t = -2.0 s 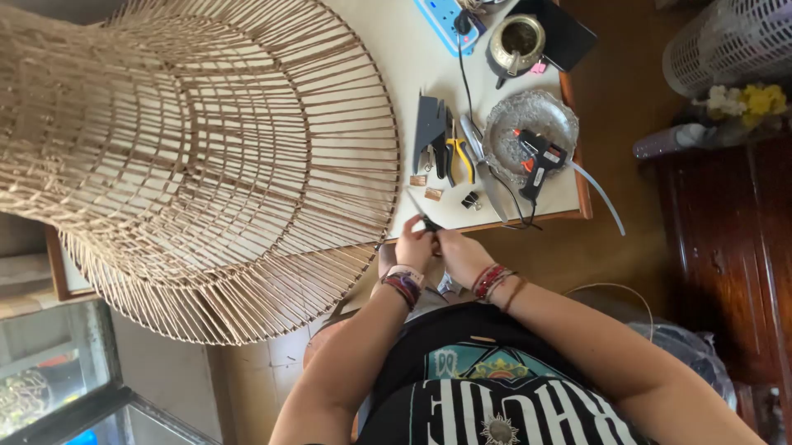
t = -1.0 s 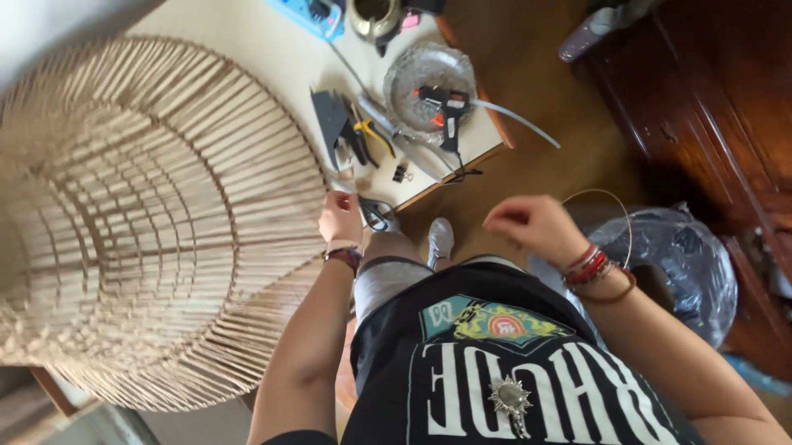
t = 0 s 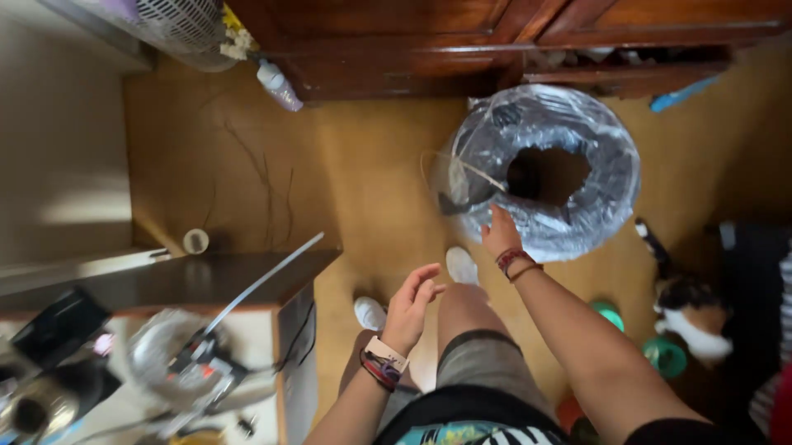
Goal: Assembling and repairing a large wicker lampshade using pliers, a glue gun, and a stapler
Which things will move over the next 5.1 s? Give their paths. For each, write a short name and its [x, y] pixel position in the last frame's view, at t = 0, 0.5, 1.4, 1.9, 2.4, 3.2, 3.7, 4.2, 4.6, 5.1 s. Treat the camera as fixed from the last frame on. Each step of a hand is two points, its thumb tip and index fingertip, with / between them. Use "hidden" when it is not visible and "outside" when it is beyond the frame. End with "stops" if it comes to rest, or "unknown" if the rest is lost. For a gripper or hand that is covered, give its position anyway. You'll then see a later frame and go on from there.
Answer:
strand of tan paper cord: [476, 172] [457, 185] [358, 355] [447, 370] [438, 360] [430, 325] [407, 344] [401, 369] [379, 428] outside
left hand: [428, 282]/[437, 266] [442, 237]/[450, 234] [435, 351]/[419, 335] [448, 385]/[426, 359] [402, 399]/[379, 364] [370, 392]/[379, 386] [360, 410]/[368, 402] [349, 425]/[352, 412] [394, 437]/[379, 424] outside
right hand: [483, 225]/[492, 203] [471, 194]/[472, 198] [444, 371]/[450, 357] [463, 362]/[473, 346] [489, 332]/[491, 315] [519, 263]/[522, 236] [498, 285]/[501, 257] [478, 310]/[474, 293] [415, 416]/[415, 410] outside

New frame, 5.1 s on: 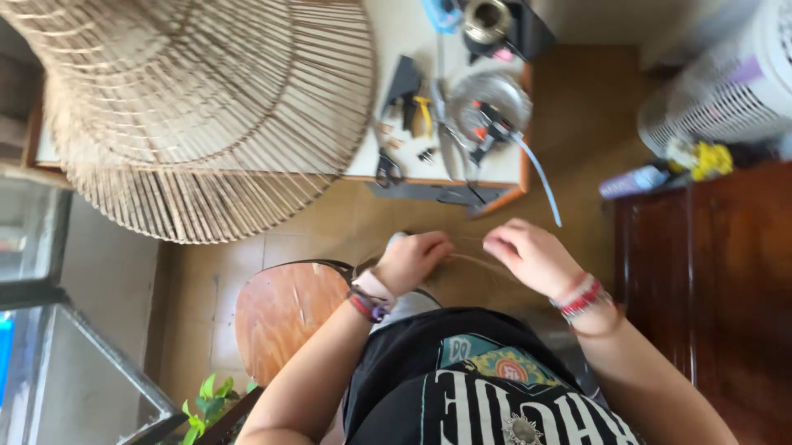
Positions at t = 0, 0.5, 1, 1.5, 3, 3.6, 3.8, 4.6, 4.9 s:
black-handled scissors: [385, 158] [384, 143] [408, 140] [558, 276] [470, 204] [419, 101] [418, 81] [412, 88] [412, 88]
yellow and black pliers: [418, 104] [418, 104] [418, 104] [418, 104] [418, 104] [418, 104] [422, 105] [438, 110] [439, 78]
strand of tan paper cord: [468, 257] [367, 190] [380, 184] [538, 225] [434, 196] [383, 104] [375, 106] [372, 132] [369, 128]
left hand: [454, 246]/[452, 251] [337, 195]/[344, 202] [346, 185]/[353, 196] [509, 219]/[527, 236] [433, 200]/[444, 212] [384, 109]/[393, 113] [375, 111]/[385, 117] [372, 136]/[383, 141] [370, 131]/[382, 134]
right hand: [485, 243]/[485, 240] [387, 173]/[392, 143] [416, 168]/[418, 143] [552, 312]/[544, 295] [472, 237]/[479, 210] [419, 130]/[426, 102] [414, 120]/[421, 90] [434, 125]/[444, 105] [434, 108]/[444, 81]

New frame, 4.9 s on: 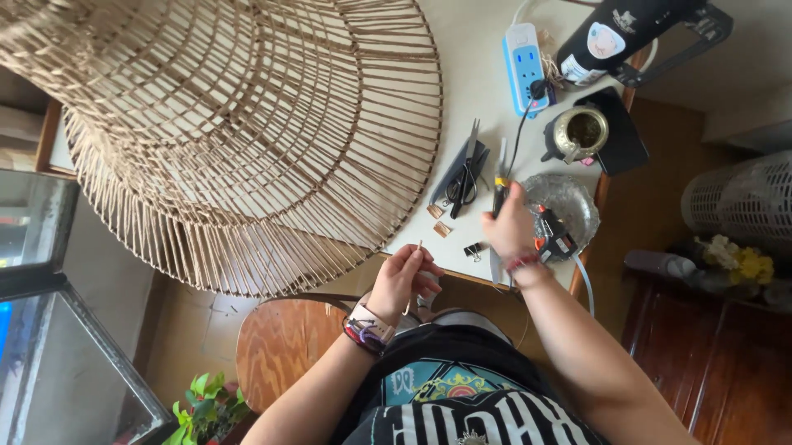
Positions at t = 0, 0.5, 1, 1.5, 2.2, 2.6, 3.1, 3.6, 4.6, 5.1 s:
yellow and black pliers: [501, 183] [401, 234] [314, 242] [253, 231] [291, 245] [271, 233] [270, 260] [278, 253] [274, 248] [270, 236]
strand of tan paper cord: [418, 248] [338, 262] [196, 258] [141, 227] [183, 238] [178, 227] [189, 265] [174, 265] [171, 231] [175, 229]
left hand: [419, 252]/[431, 258] [337, 270]/[356, 275] [199, 267]/[215, 268] [145, 237]/[158, 249] [183, 252]/[188, 255] [172, 244]/[177, 251] [185, 273]/[197, 274] [168, 272]/[185, 269] [185, 223]/[175, 220] [183, 227]/[182, 225]
right hand: [488, 215]/[506, 189] [420, 296]/[387, 231] [332, 260]/[295, 237] [276, 245]/[246, 212] [306, 251]/[285, 230] [282, 244]/[262, 219] [282, 271]/[264, 249] [284, 278]/[273, 261] [274, 269]/[276, 243] [271, 249]/[273, 236]

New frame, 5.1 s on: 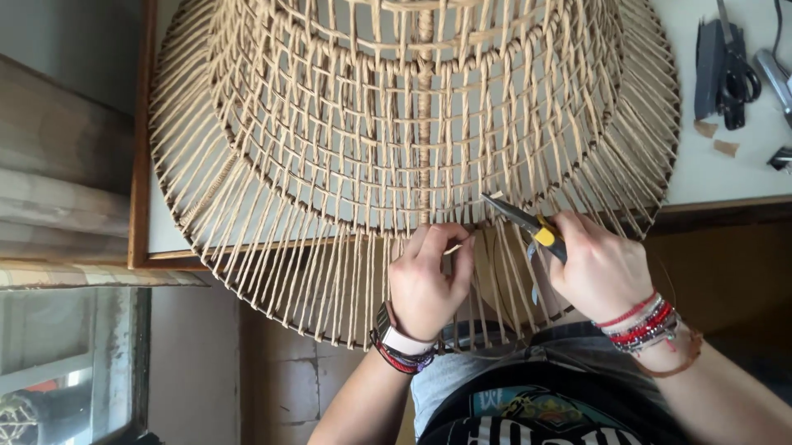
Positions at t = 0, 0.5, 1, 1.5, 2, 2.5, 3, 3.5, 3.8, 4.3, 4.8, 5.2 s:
yellow and black pliers: [541, 232] [540, 231] [539, 231] [691, 200] [712, 176] [726, 149] stops
strand of tan paper cord: [452, 250] [452, 248] [456, 245] [628, 246] [767, 182] [765, 170] [785, 166] outside outside outside outside outside
left hand: [467, 241]/[462, 239] [466, 242]/[464, 243] [473, 236]/[470, 233] [629, 253]/[638, 265] [769, 187]/[774, 208] [769, 174]/[772, 193] [790, 170]/outside outside outside outside outside outside
right hand: [557, 248]/[560, 225] [561, 261]/[557, 238] [561, 262]/[557, 239] [685, 225]/[695, 217] [707, 188]/[735, 187] outside outside outside outside outside outside outside

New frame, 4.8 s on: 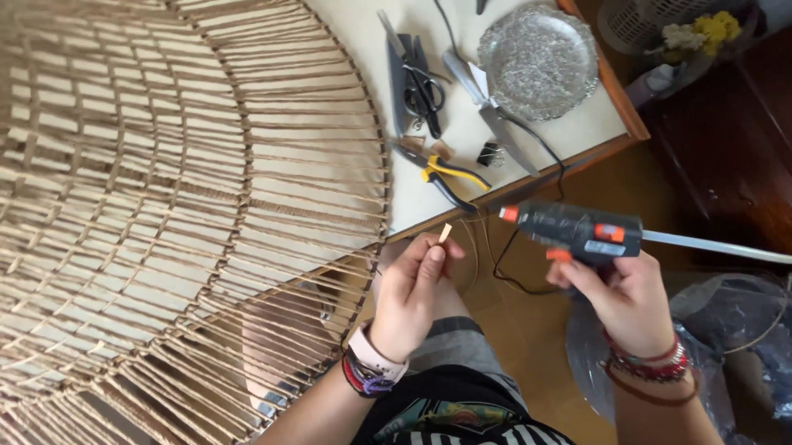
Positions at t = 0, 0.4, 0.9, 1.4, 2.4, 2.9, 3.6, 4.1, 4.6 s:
black hot glue gun: [578, 234] [531, 269] [509, 264] [513, 257] [475, 253] [509, 260] [501, 264] [502, 261] [507, 260]
strand of tan paper cord: [444, 234] [418, 245] [404, 246] [395, 245] [543, 317] [397, 244] [404, 244] stops
left hand: [440, 251]/[463, 254] [416, 265]/[431, 258] [400, 267]/[415, 255] [391, 264]/[407, 262] [530, 297]/[528, 267] [386, 265]/[406, 270] [392, 263]/[409, 263] stops
right hand: [563, 262]/[555, 252] [510, 290]/[502, 255] [487, 282]/[486, 297] [486, 276]/[484, 289] [489, 277]/[484, 253] [487, 279]/[482, 285] [476, 276]/[480, 298] [476, 275]/[483, 297] [480, 275]/[481, 290]

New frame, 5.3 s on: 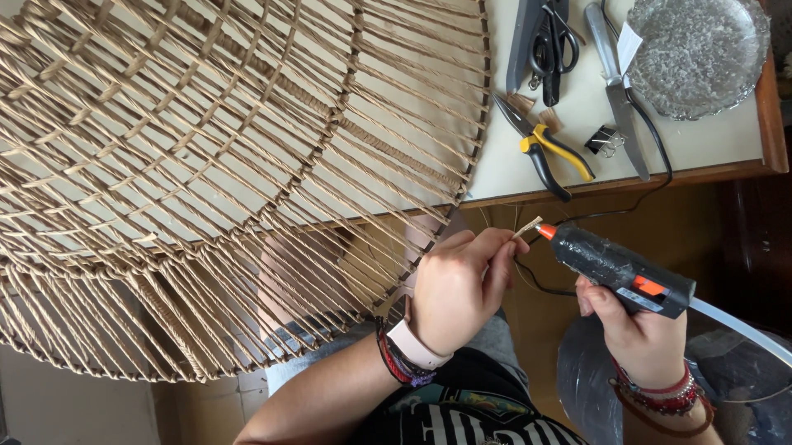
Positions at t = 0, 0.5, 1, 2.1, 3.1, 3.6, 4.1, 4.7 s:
black hot glue gun: [620, 269] [622, 269] [618, 263] [705, 73] hidden hidden hidden hidden
strand of tan paper cord: [527, 227] [529, 227] [539, 222] [521, 162] [277, 224] [217, 218] [222, 258] [172, 271]
left hand: [510, 245]/[521, 249] [511, 244]/[522, 250] [520, 237]/[531, 244] [517, 179]/[544, 195] [86, 290]/[73, 288] [130, 255]/[110, 256] [114, 275]/[130, 262] [103, 278]/[130, 260]
right hand: [593, 279]/[587, 309] [596, 279]/[588, 295] [594, 275]/[602, 269] [670, 136]/[690, 134] [307, 225]/[299, 221] [238, 212]/[255, 217] [241, 267]/[255, 271] [215, 278]/[244, 287]

